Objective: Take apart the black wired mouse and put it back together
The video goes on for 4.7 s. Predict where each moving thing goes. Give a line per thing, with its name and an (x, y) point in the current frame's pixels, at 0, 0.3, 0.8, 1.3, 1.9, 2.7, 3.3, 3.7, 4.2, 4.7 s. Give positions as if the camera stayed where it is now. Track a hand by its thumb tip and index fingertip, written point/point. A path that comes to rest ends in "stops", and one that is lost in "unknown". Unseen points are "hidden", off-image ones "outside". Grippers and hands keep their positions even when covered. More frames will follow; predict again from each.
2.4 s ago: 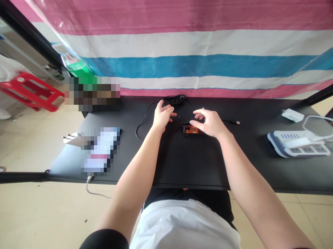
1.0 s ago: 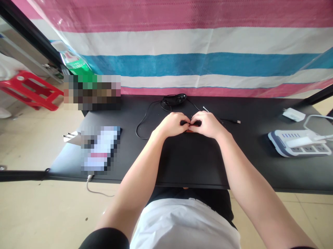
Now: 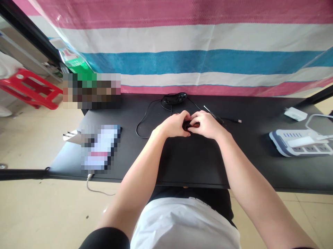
green and orange mouse circuit board: (191, 126) (191, 126) (191, 123) (194, 120) (199, 114) (196, 114) (197, 113) (196, 113) (196, 115) (198, 111)
black mouse bottom shell: (193, 129) (192, 130) (193, 129) (196, 130) (198, 131) (198, 134) (198, 131) stops
left hand: (187, 135)/(189, 121) (188, 135)/(189, 121) (188, 136)/(191, 119) (191, 130)/(193, 116) (188, 122)/(191, 118) (186, 126)/(189, 124) (187, 132)/(190, 125) (185, 131)/(190, 123) (187, 131)/(190, 124) (189, 131)/(187, 127)
right hand: (188, 130)/(189, 130) (189, 129)/(191, 130) (191, 125)/(192, 125) (193, 120)/(195, 121) (199, 109)/(199, 111) (195, 110)/(196, 112) (196, 109)/(197, 111) (193, 112)/(196, 113) (193, 111)/(195, 113) (197, 107)/(199, 109)

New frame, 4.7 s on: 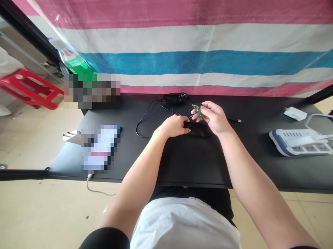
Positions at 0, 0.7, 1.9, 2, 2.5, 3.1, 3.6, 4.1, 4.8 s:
left hand: (189, 131)/(187, 127) (192, 120)/(192, 110) (190, 119)/(192, 105) (190, 120)/(192, 105) (193, 119)/(192, 107) (191, 112)/(187, 111) (187, 108)/(186, 107) (183, 105)/(187, 100) (191, 107)/(189, 107)
right hand: (198, 106)/(199, 109) (200, 105)/(200, 108) (198, 106)/(195, 111) (198, 106)/(194, 111) (198, 108)/(194, 113) (198, 108)/(196, 104) (195, 111)/(196, 102) (192, 113)/(190, 102) (192, 113)/(189, 102)

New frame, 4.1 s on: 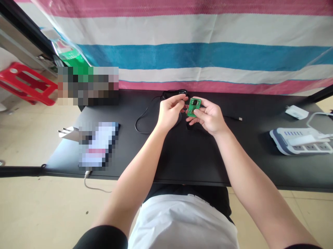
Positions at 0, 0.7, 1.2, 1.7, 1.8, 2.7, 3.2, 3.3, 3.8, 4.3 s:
left hand: (183, 102)/(187, 96) (191, 104)/(189, 104) (193, 104)/(192, 108) (191, 109)/(190, 108) (190, 110)/(192, 109) (190, 108)/(191, 103) (192, 106)/(190, 102) (191, 104)/(189, 100) (184, 94)/(183, 96) (184, 95)/(184, 97)
right hand: (192, 110)/(190, 98) (192, 109)/(189, 99) (190, 111)/(190, 99) (203, 95)/(194, 105) (199, 100)/(193, 106) (198, 101)/(198, 104) (201, 99)/(199, 103) (202, 99)/(198, 103) (193, 108)/(194, 111) (191, 108)/(193, 111)

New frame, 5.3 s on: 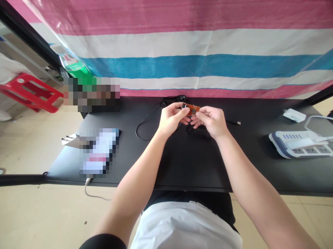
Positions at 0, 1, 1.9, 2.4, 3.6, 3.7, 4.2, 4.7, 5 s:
green and orange mouse circuit board: (191, 109) (193, 111) (195, 109) (194, 109) (192, 109) (199, 110) (199, 111) (203, 109) (204, 108)
black mouse bottom shell: (198, 131) (198, 131) (198, 131) (198, 131) (198, 131) (198, 131) (201, 131) (194, 125) (193, 122)
left hand: (192, 108)/(188, 107) (187, 108)/(186, 112) (189, 117)/(189, 107) (188, 117)/(189, 107) (190, 116)/(191, 109) (192, 117)/(191, 110) (195, 139)/(198, 120) (198, 137)/(200, 116) (199, 135)/(199, 117)
right hand: (192, 113)/(194, 115) (198, 111)/(197, 111) (199, 108)/(199, 108) (199, 108)/(199, 109) (193, 114)/(193, 109) (198, 109)/(198, 105) (199, 109)/(198, 106) (203, 106)/(203, 105) (204, 104)/(204, 104)

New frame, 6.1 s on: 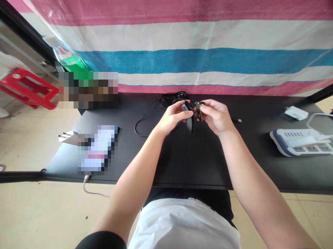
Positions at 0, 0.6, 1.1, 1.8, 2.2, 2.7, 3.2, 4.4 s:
green and orange mouse circuit board: (199, 111) (201, 109) (204, 106) (198, 111) (193, 109) (194, 107) (189, 108) (183, 114)
black mouse bottom shell: (189, 117) (189, 120) (191, 120) (193, 115) (189, 110) (191, 107) (186, 109) (182, 115)
left hand: (194, 113)/(192, 103) (193, 112)/(192, 109) (195, 118)/(190, 105) (195, 120)/(191, 98) (197, 119)/(183, 104) (199, 115)/(188, 107) (192, 112)/(191, 100) (186, 113)/(184, 103)
right hand: (199, 106)/(199, 107) (201, 103)/(201, 105) (205, 100)/(204, 103) (196, 107)/(197, 106) (191, 111)/(192, 108) (190, 112)/(192, 107) (195, 114)/(190, 107) (191, 119)/(192, 116)

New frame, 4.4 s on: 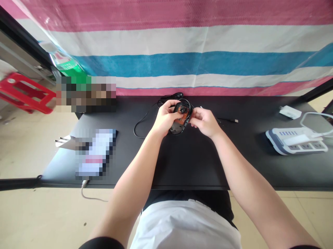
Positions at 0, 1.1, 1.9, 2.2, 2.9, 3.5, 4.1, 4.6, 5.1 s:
green and orange mouse circuit board: (181, 116) (179, 121) (180, 122) (180, 122) (181, 123) (179, 123) stops
black mouse bottom shell: (180, 118) (177, 123) (176, 125) (177, 125) (178, 126) (176, 125) stops
left hand: (183, 115)/(181, 105) (180, 122)/(182, 115) (179, 126)/(183, 119) (180, 126)/(185, 119) (183, 128)/(187, 120) (180, 128)/(188, 121) (178, 128)/(186, 124) (180, 128)/(184, 116) (179, 129)/(181, 120)
right hand: (188, 121)/(189, 118) (191, 120)/(186, 116) (188, 124)/(193, 123) (187, 124)/(195, 123) (186, 126)/(196, 123) (186, 127)/(193, 125) (188, 125)/(193, 126) (190, 126)/(197, 127) (189, 126)/(196, 128)

